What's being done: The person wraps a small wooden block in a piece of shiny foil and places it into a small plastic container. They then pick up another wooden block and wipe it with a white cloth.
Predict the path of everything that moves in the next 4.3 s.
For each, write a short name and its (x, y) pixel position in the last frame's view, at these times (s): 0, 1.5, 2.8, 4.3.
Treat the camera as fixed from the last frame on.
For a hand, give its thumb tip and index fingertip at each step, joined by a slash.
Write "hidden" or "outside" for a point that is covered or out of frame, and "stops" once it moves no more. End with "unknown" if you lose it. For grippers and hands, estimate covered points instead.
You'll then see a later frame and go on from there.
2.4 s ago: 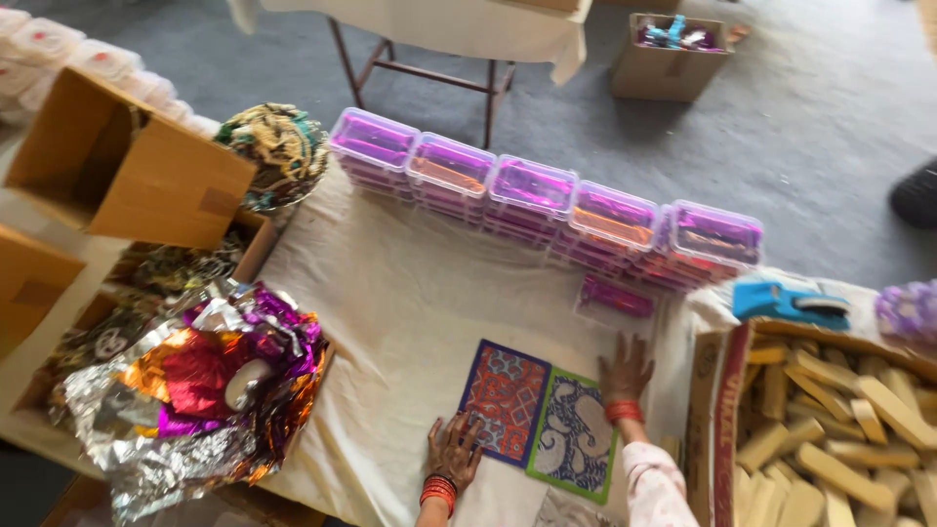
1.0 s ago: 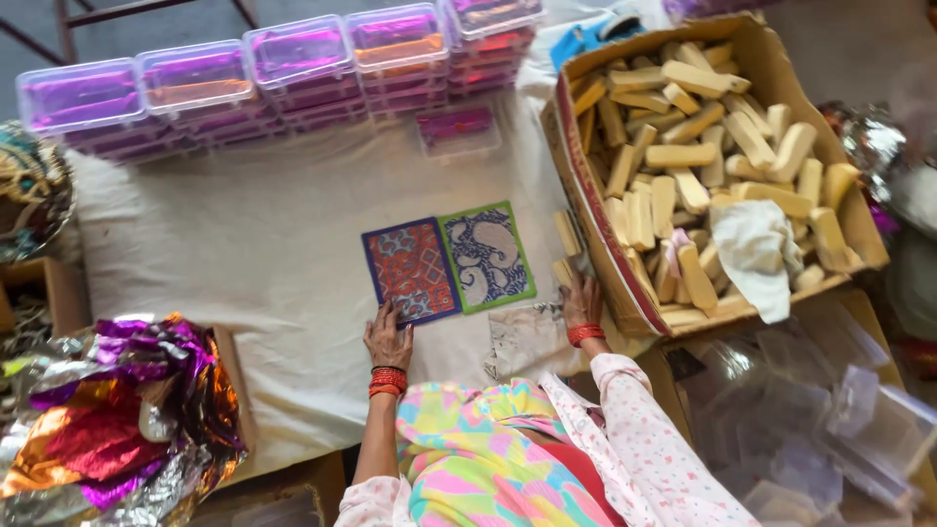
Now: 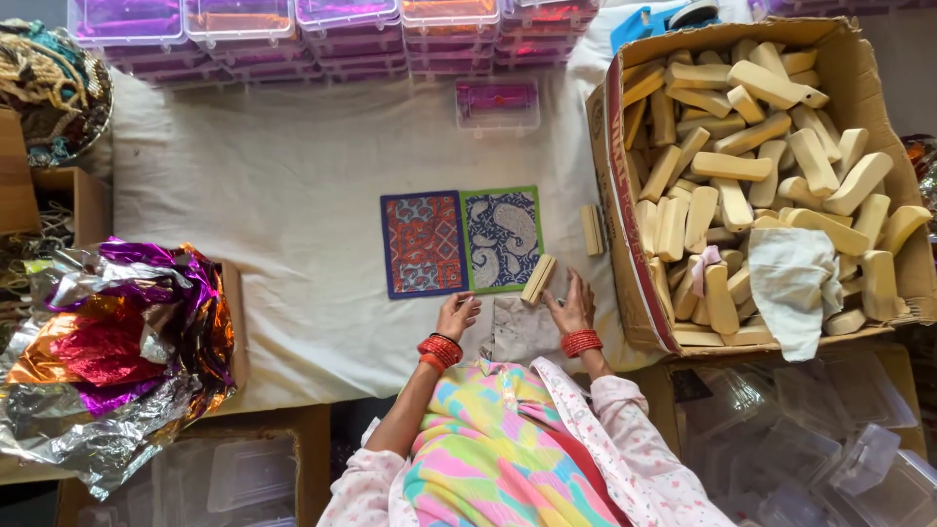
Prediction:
white stained wiping cloth: (526, 329) (470, 286) (467, 283) (420, 276)
small pale wooden block: (539, 278) (526, 265) hidden (529, 252)
left hand: (472, 298)/(474, 294) (453, 259)/(463, 253) (431, 281)/(422, 272) (413, 277)/(430, 268)
right hand: (544, 291)/(566, 268) (525, 280)/(488, 253) (501, 279)/(503, 270) (504, 282)/(511, 251)

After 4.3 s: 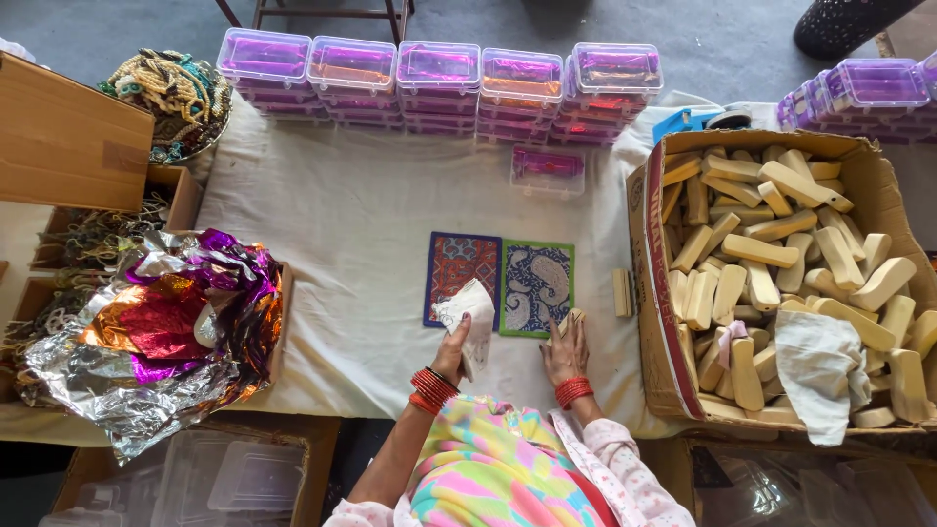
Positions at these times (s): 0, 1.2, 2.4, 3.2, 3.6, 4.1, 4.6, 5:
white stained wiping cloth: (470, 318) (512, 291) (542, 313) (505, 277) (534, 312) (535, 318) (520, 308) (499, 285)
small pale wooden block: (571, 319) (532, 297) (566, 279) (525, 312) (559, 277) (561, 272) (542, 273) (508, 327)
left hand: (465, 316)/(479, 313) (510, 313)/(534, 309) (532, 319)/(556, 309) (503, 294)/(529, 289) (524, 319)/(547, 311) (523, 315)/(546, 308) (509, 309)/(537, 305) (479, 288)/(512, 287)
right hand: (542, 344)/(554, 315) (531, 307)/(536, 294) (551, 299)/(578, 267) (526, 330)/(547, 295) (549, 298)/(573, 266) (550, 291)/(576, 258) (534, 299)/(554, 261) (507, 347)/(527, 310)

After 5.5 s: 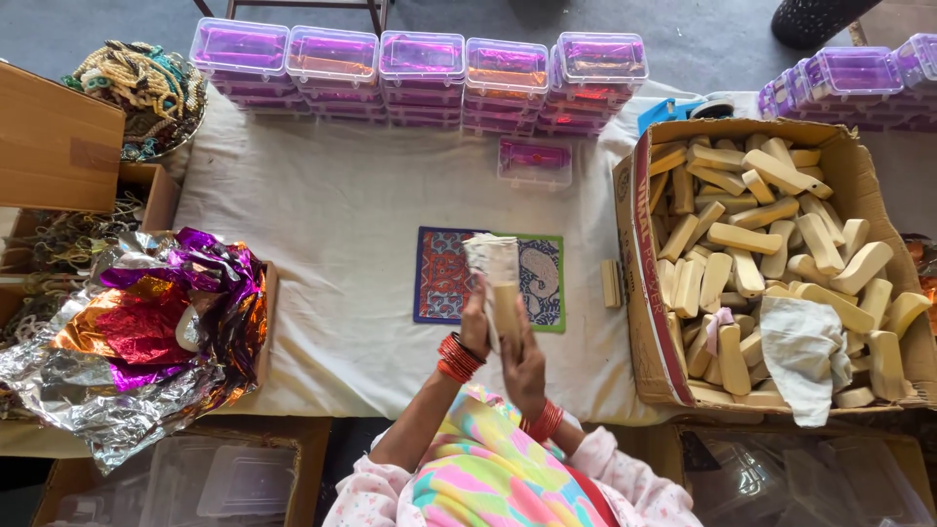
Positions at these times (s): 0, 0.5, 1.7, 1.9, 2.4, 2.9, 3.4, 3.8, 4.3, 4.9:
white stained wiping cloth: (493, 274) (495, 273) (498, 269) (529, 303) (531, 305) (515, 300) (494, 284) (485, 272) (497, 275) (497, 270)
small pale wooden block: (507, 312) (514, 295) (513, 294) (548, 265) (547, 258) (532, 261) (511, 275) (499, 304) (515, 292) (509, 309)
left hand: (480, 283)/(511, 280) (488, 287)/(516, 282) (489, 285)/(522, 285) (520, 311)/(536, 294) (518, 308)/(536, 297) (505, 298)/(526, 291) (485, 287)/(514, 285) (481, 283)/(510, 286) (493, 289)/(524, 287) (490, 283)/(513, 282)
right hand: (510, 329)/(530, 293) (517, 314)/(530, 280) (516, 318)/(527, 284) (539, 290)/(554, 255) (532, 289)/(551, 254) (527, 289)/(534, 255) (510, 304)/(517, 270) (507, 322)/(513, 292) (523, 306)/(533, 280) (516, 319)/(529, 288)

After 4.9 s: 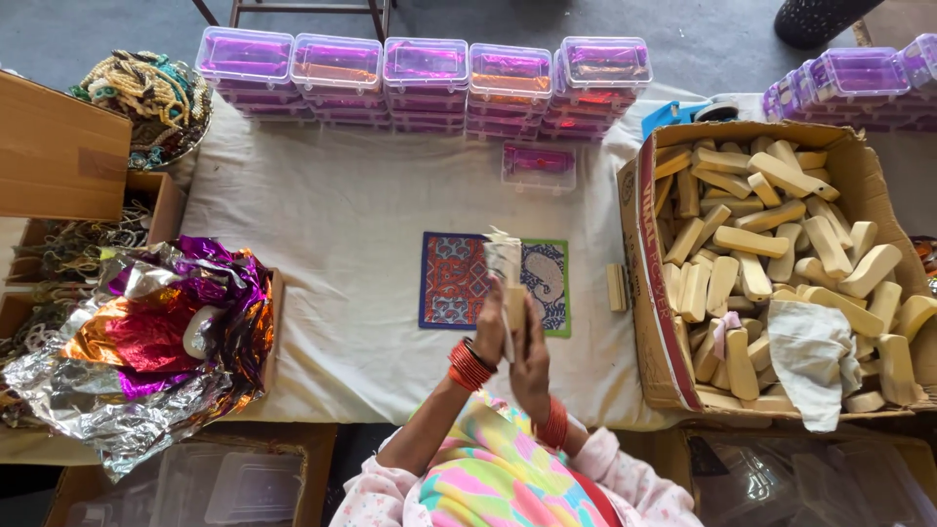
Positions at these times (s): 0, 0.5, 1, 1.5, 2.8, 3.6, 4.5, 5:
white stained wiping cloth: (504, 272) (502, 271) (524, 314) (484, 274) (522, 302) (500, 272) (538, 306) (513, 289)
small pale wooden block: (515, 312) (515, 292) (552, 265) (500, 310) (549, 269) (520, 292) (552, 260) (531, 271)
left hand: (496, 285)/(519, 285) (496, 287)/(520, 280) (504, 295)/(538, 295) (475, 283)/(506, 282) (514, 303)/(533, 290) (495, 286)/(522, 282) (527, 311)/(539, 284) (508, 296)/(530, 283)
right hand: (522, 321)/(536, 291) (521, 307)/(536, 277) (553, 272)/(566, 248) (507, 331)/(516, 297) (538, 294)/(556, 259) (522, 315)/(539, 276) (548, 291)/(561, 253) (530, 303)/(541, 267)

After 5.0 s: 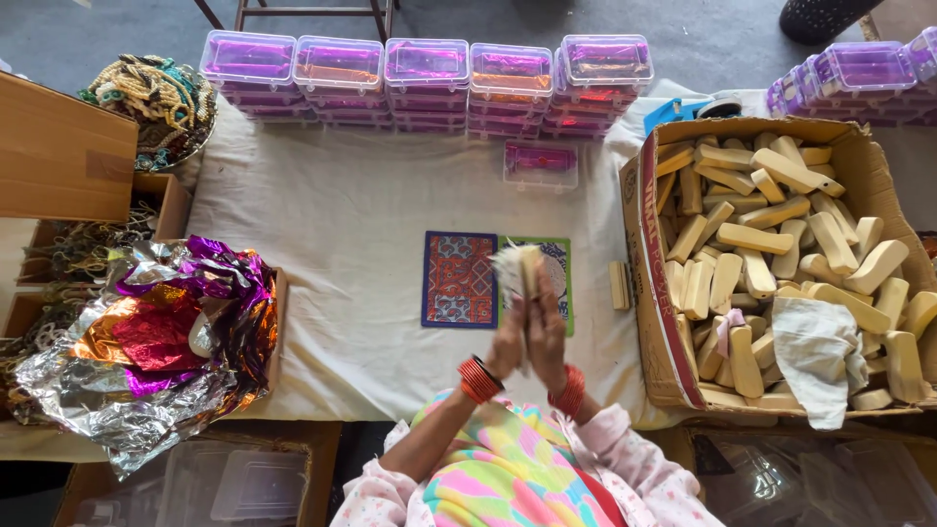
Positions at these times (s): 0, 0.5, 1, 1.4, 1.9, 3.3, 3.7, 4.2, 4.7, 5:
white stained wiping cloth: (512, 290) (491, 270) (493, 266) (514, 289) (532, 306) (494, 273) (527, 305) (532, 312) (519, 298) (496, 269)
small pale wooden block: (530, 272) (509, 303) (513, 316) (532, 284) (554, 263) (509, 323) (546, 273) (552, 267) (540, 275) (516, 302)
left hand: (508, 297)/(530, 284) (487, 287)/(512, 280) (486, 279)/(511, 276) (512, 303)/(535, 289) (526, 314)/(543, 299) (488, 291)/(514, 286) (519, 312)/(538, 296) (524, 321)/(541, 302) (510, 312)/(532, 298) (487, 285)/(516, 280)
right hand: (530, 304)/(540, 268) (520, 328)/(526, 293) (520, 338)/(521, 306) (533, 309)/(550, 273) (545, 287)/(568, 251) (512, 340)/(530, 302) (538, 298)/(559, 263) (540, 288)/(562, 255) (532, 302)/(552, 265) (516, 324)/(537, 287)

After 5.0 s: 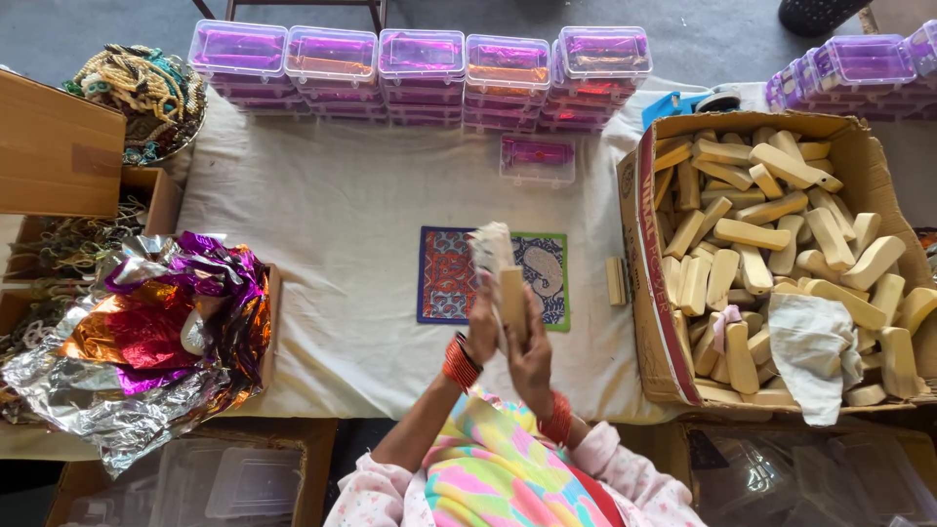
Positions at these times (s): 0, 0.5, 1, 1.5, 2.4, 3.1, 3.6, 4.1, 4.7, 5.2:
white stained wiping cloth: (492, 266) (503, 282) (516, 300) (524, 306) (491, 270) (490, 284) (487, 288) (497, 321) (490, 321) (489, 318)
small pale wooden block: (512, 300) (526, 284) (535, 267) (542, 266) (504, 313) (513, 281) (504, 295) (548, 279) stops
small pale wooden block: (616, 281) (616, 281) (616, 281) (616, 281) (616, 281) (616, 281) (616, 281) (616, 281) (609, 285) (562, 296)
left hand: (483, 282)/(512, 277) (493, 297)/(508, 284) (512, 309)/(522, 291) (518, 312)/(535, 296) (478, 287)/(511, 292) (484, 288)/(514, 281) (480, 292)/(506, 288) (473, 298)/(507, 297) (468, 302)/(494, 296) (482, 303)/(503, 301)
right hand: (512, 321)/(533, 285) (523, 308)/(543, 272) (533, 294)/(549, 260) (540, 286)/(549, 252) (507, 336)/(513, 300) (514, 313)/(521, 274) (505, 328)/(503, 296) (550, 290)/(559, 261) (602, 305)/(606, 272) (569, 306)/(578, 277)

